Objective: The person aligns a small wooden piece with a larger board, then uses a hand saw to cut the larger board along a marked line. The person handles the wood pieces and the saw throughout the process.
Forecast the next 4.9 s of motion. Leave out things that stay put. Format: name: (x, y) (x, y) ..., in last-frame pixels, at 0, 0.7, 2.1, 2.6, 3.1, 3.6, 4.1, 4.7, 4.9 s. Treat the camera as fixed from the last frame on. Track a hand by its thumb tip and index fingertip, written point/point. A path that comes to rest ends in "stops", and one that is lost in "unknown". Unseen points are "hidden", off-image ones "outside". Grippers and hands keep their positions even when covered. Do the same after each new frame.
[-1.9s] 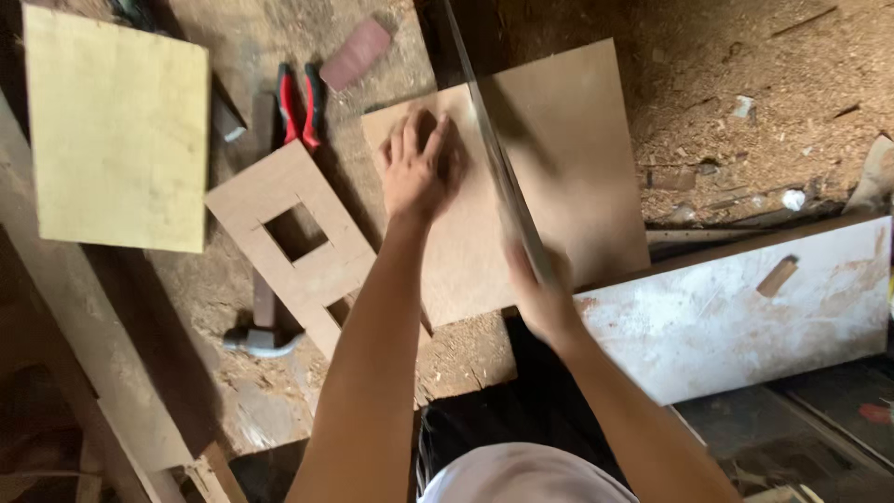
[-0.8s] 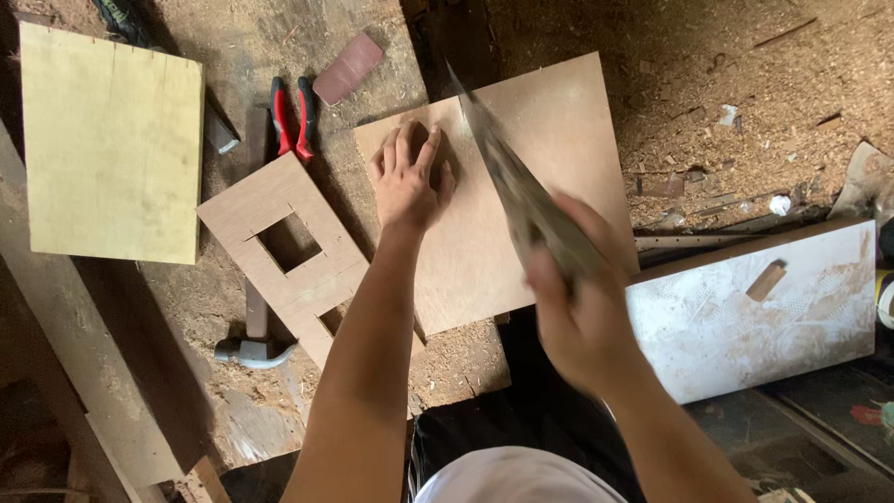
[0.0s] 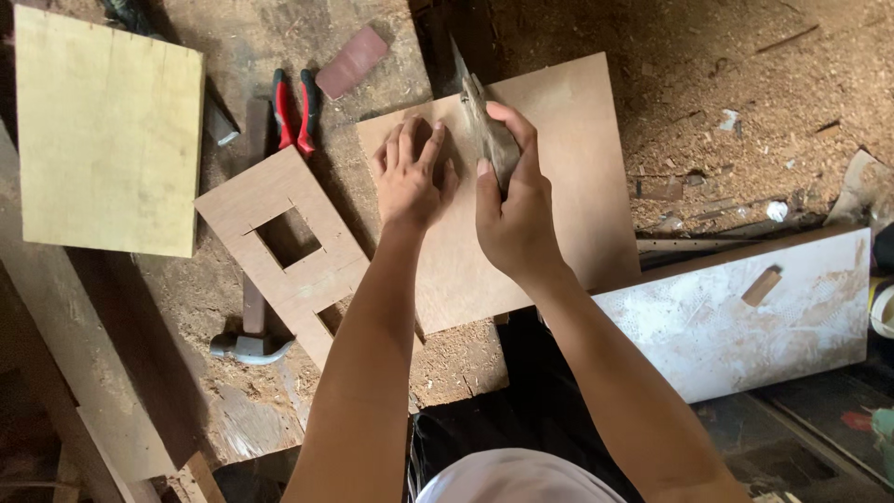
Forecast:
hand saw with wooden handle: (475, 101) (470, 88) (477, 115) (508, 219) (488, 182) (467, 95) (494, 193) (519, 229) (499, 162)
right hand: (483, 171)/(495, 115) (480, 157)/(492, 109) (491, 194)/(495, 154) (528, 323)/(539, 282) (497, 262)/(510, 222) (483, 170)/(490, 123) (511, 281)/(518, 247) (539, 330)/(552, 290) (510, 228)/(511, 191)

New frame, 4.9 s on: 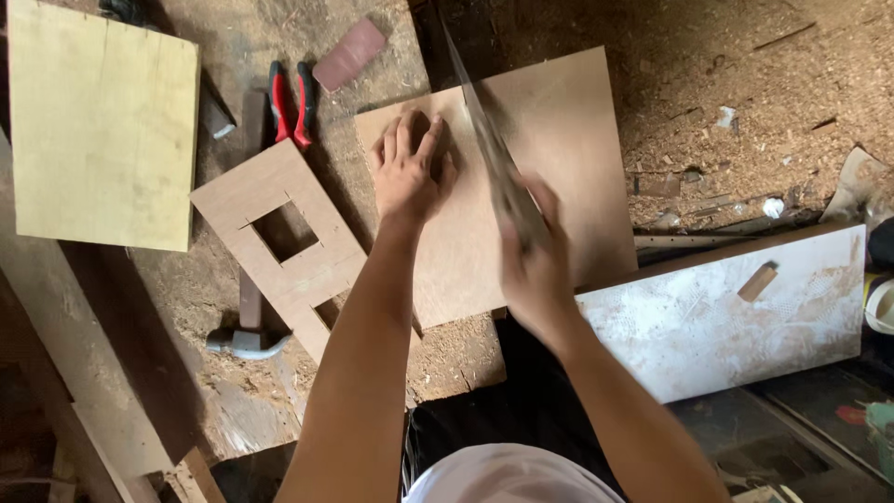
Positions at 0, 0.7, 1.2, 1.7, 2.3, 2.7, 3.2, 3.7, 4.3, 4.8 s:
hand saw with wooden handle: (496, 156) (502, 186) (509, 233) (485, 135) (464, 105) (515, 239) (491, 173) (466, 81) (505, 182) (501, 205)
right hand: (506, 223)/(508, 186) (510, 258)/(517, 218) (530, 336)/(540, 295) (490, 214)/(499, 170) (478, 190)/(482, 141) (538, 342)/(546, 305) (508, 251)/(514, 209) (480, 159)/(485, 119) (511, 251)/(518, 213) (516, 308)/(525, 268)

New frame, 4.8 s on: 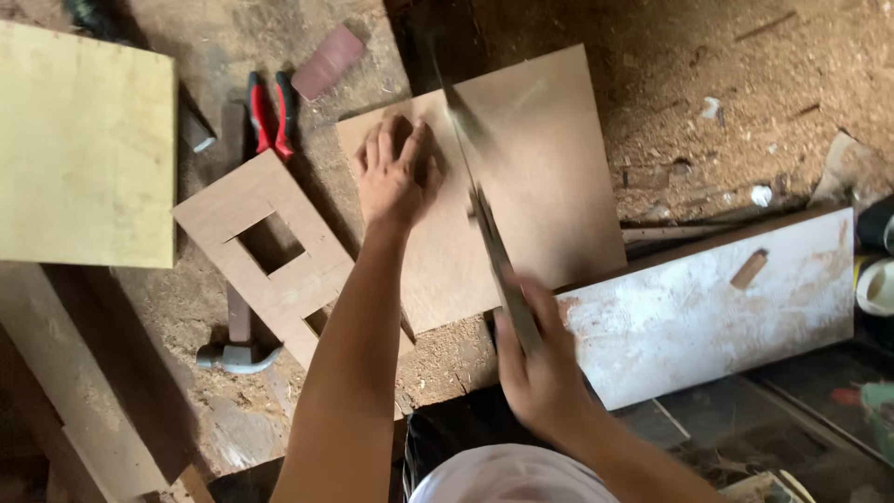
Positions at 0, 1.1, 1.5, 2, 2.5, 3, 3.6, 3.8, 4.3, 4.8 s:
hand saw with wooden handle: (482, 210) (472, 143) (480, 220) (444, 99) (492, 194) (492, 234) (458, 162) (499, 242) (470, 161) (454, 118)
right hand: (501, 313)/(508, 272) (490, 228)/(488, 183) (499, 321)/(509, 275) (460, 175)/(461, 125) (512, 287)/(514, 247) (512, 341)/(520, 293) (470, 232)/(476, 183) (518, 348)/(529, 293) (479, 228)/(485, 178) (466, 187)/(468, 140)

